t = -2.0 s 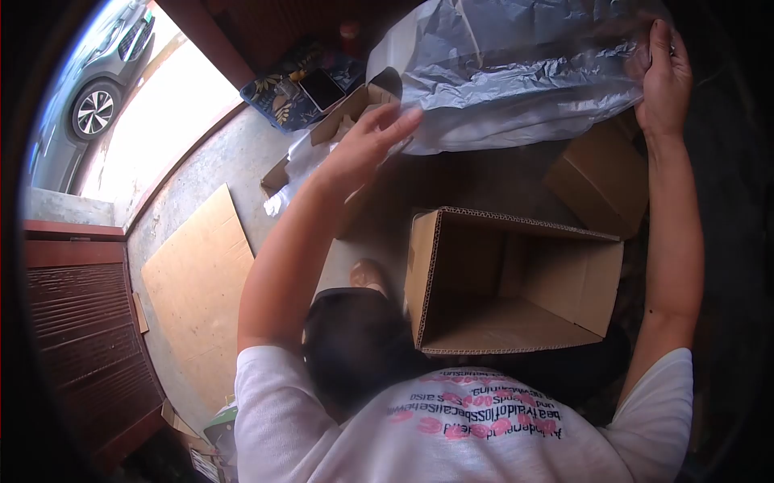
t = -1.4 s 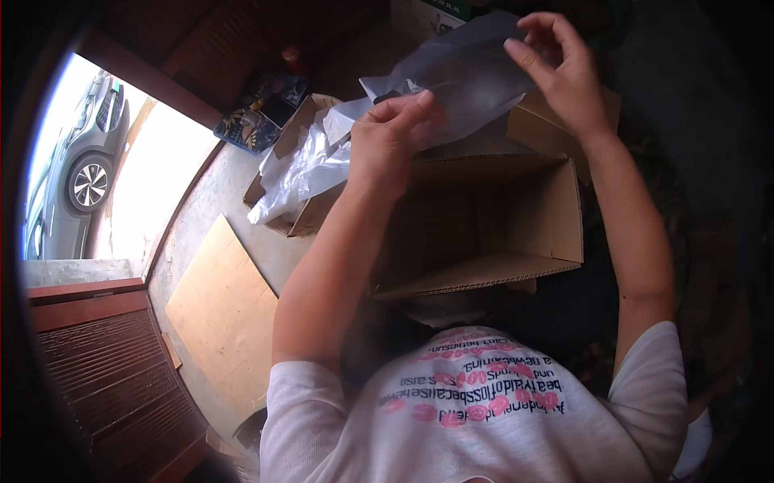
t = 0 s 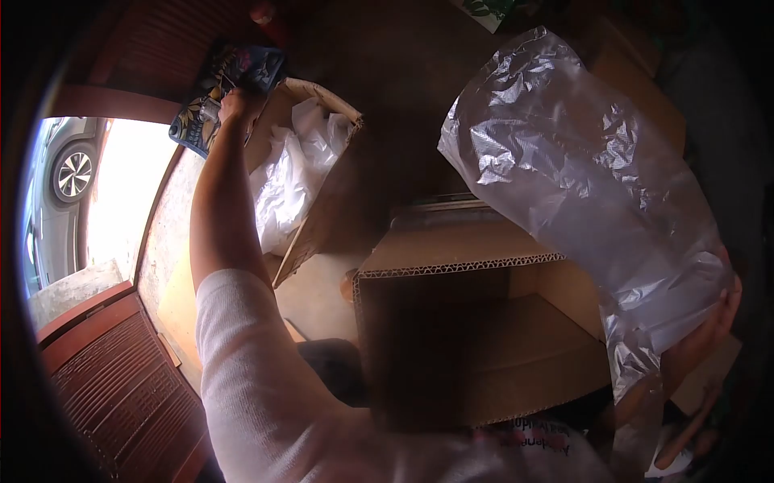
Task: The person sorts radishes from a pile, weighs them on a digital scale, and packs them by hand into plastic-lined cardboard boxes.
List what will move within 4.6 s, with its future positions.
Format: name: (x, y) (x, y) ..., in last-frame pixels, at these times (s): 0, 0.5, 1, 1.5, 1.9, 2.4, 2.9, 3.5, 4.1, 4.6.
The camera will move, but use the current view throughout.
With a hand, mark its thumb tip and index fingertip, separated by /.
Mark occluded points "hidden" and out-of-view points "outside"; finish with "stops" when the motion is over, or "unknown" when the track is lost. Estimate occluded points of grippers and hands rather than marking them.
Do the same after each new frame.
clear plastic bag: (580, 181) (576, 182) (598, 299) (603, 412) (576, 475) (576, 445) (583, 439) (560, 441) outside (564, 427)
smartphone with pink case: (246, 87) (238, 92) (237, 103) (236, 124) stops
left hand: (262, 92)/(239, 94) (223, 121)/(221, 112) (228, 274)/(190, 149) (588, 412)/(622, 406) (642, 452)/(667, 444) (674, 402)/(678, 394) (694, 390)/(723, 382) (586, 423)/(592, 415) unknown
right hand: (725, 288)/(722, 259) (718, 286)/(717, 261) (696, 321)/(697, 299) (637, 408)/(645, 393) (639, 447)/(649, 414) (628, 416)/(619, 412) (613, 403)/(617, 396) (599, 419)/(599, 420) (637, 380)/(651, 373) (649, 384)/(677, 367)

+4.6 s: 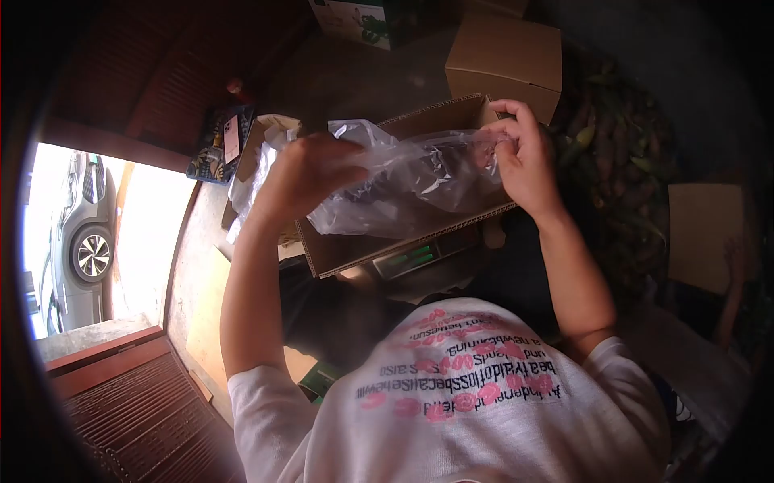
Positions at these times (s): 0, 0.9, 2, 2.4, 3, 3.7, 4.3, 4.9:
clear plastic bag: (405, 181) (456, 174) (428, 174) (418, 180) (396, 168) (342, 182) (373, 186) (375, 189)
left hand: (359, 172)/(356, 146) (480, 102)/(482, 120) (379, 162)/(374, 162) (349, 192)/(342, 165) (328, 179)/(347, 177) (274, 177)/(282, 177) (315, 192)/(300, 181) (289, 190)/(282, 169)
right hand: (498, 142)/(494, 106) (484, 85)/(486, 86) (488, 147)/(476, 130) (450, 196)/(431, 194) (371, 240)/(331, 227) (304, 203)/(300, 209) (335, 212)/(331, 209) (376, 201)/(370, 193)

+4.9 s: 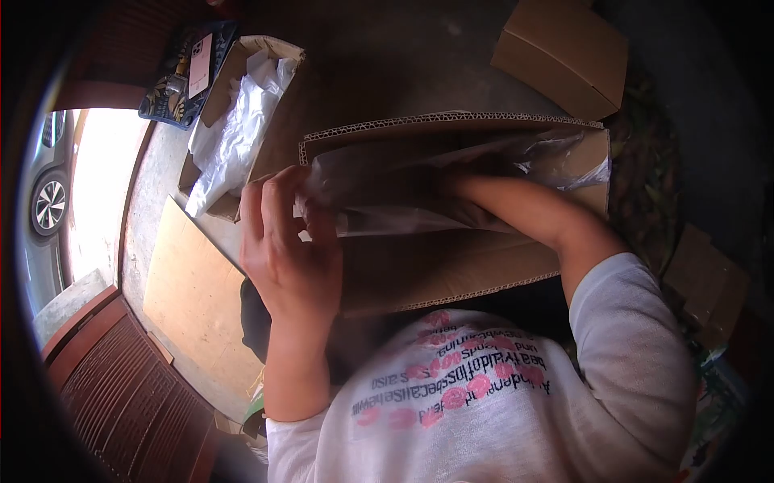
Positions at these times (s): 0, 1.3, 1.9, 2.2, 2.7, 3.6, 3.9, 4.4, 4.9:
clear plastic bag: (429, 193) (426, 191) (426, 187) (437, 185) (457, 162) (409, 152) (403, 145) (401, 152) (406, 151)
green radish: hidden hidden hidden hidden hidden (582, 271) (582, 271) (582, 271) (599, 268)
left hand: (309, 202)/(302, 167) (337, 189)/(294, 136) (361, 208)/(310, 138) (365, 204)/(305, 135) (379, 204)/(326, 139) (316, 224)/(296, 197) (296, 224)/(271, 197) (315, 222)/(288, 185) (305, 227)/(273, 189)
right hand: (404, 188)/(394, 172) (378, 197)/(356, 174) (384, 200)/(365, 184) (501, 217)/(486, 191) (652, 234)/(661, 217) (526, 324)/(524, 318) (558, 312)/(564, 305) (582, 268)/(577, 272) (601, 263)/(607, 272)

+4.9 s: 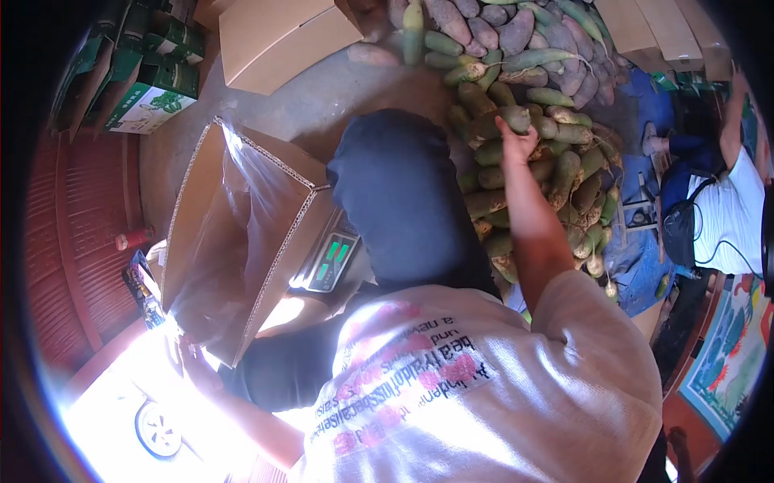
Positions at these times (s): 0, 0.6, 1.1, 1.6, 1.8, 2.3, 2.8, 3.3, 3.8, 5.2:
clear plastic bag: (238, 235) (223, 243) (223, 243) (223, 243) (223, 243) (223, 243) (223, 243) (220, 279) (222, 278) (239, 238)
green radish: (501, 123) (527, 77) (504, 34) (455, 29) (454, 63) (495, 96) (370, 23) (210, 274) (249, 238) hidden
left hand: (181, 340)/(170, 333) (314, 139)/(311, 65) (475, 19)/(451, 33) (417, 12)/(411, 29) outside/(387, 6) (294, 21)/(300, 14) (175, 253)/(164, 225) (209, 336)/(216, 338) (217, 353)/(222, 355) (213, 348)/(212, 337)
right hand: (496, 117)/(520, 115) (504, 104)/(530, 68) (504, 59)/(516, 15) (485, 50)/(481, 15) (488, 59)/(469, 38) (506, 111)/(498, 82) (406, 40)/outside (222, 261)/(206, 244) (253, 270)/(246, 252) (475, 203)/(471, 193)

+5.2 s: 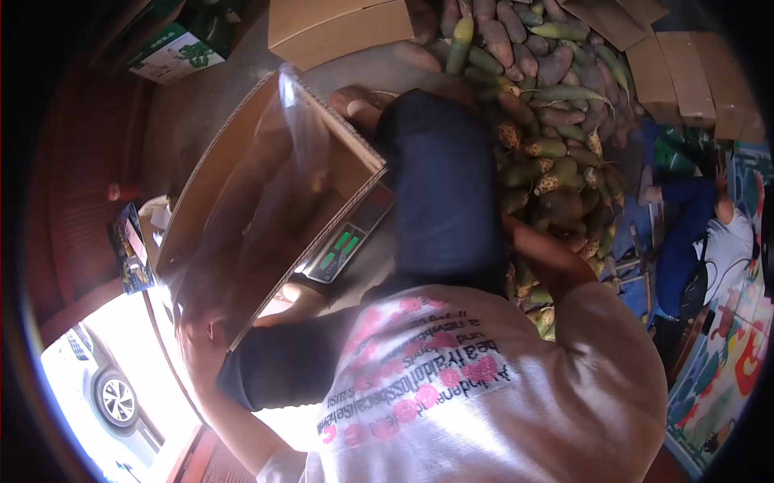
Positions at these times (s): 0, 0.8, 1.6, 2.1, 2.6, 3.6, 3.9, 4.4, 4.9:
clear plastic bag: (260, 205) (253, 205) (268, 191) stops
large grayish-purple radish: hidden hidden (551, 114) (552, 101) (553, 64) (565, 40) stops
green radish with pale root end: (502, 126) (502, 126) (502, 126) (502, 126) (502, 126) (502, 126) (499, 124) (506, 128) (556, 142)
left hand: (209, 323)/(213, 310) (213, 323)/(215, 301) (222, 283)/(219, 242) (315, 205)/(335, 154) (258, 273)/(253, 238) (245, 276)/(237, 247) (239, 274)/(237, 245) (243, 236)/(245, 198) (563, 74)/(525, 82)
right hand: (493, 216)/(489, 207) (466, 227)/(475, 207) (564, 110)/(566, 107) (574, 99)/(574, 89) (564, 47)/(567, 61) (495, 126)/(521, 114) (492, 137)/(519, 124) (511, 131)/(510, 134) (591, 169)/(555, 148)

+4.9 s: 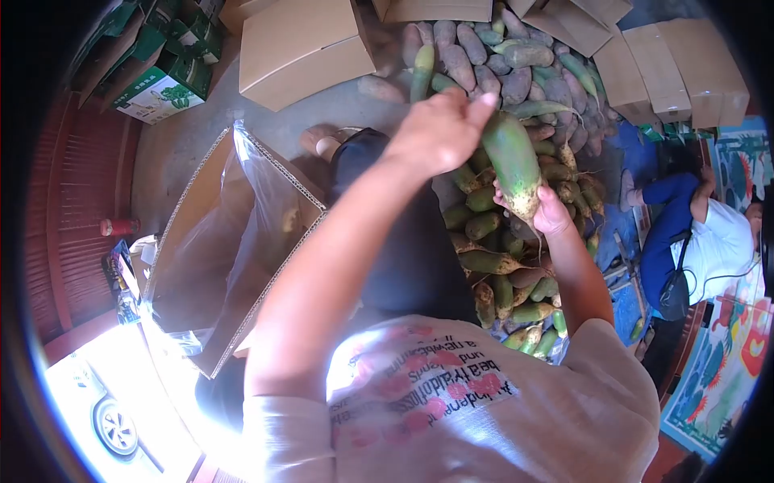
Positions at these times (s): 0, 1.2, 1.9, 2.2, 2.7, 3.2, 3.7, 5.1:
clear plastic bag: (236, 242) (236, 242) (222, 288) (224, 284) (222, 263) (221, 242) (223, 239) (218, 243)
green radish with pale root end: (512, 163) (502, 2) (269, 252) (285, 243) hidden hidden hidden hidden
dark purple radish: hidden hidden hidden hidden hidden (532, 224) (528, 224) (531, 265)
left hand: (490, 97)/(459, 111) (182, 250)/(170, 233) (210, 347)/(219, 339) (214, 350)/(217, 340) unknown
right hand: (542, 188)/(505, 171) (513, 63)/(517, 4) (253, 260)/(245, 242) (267, 230)/(258, 225) unknown

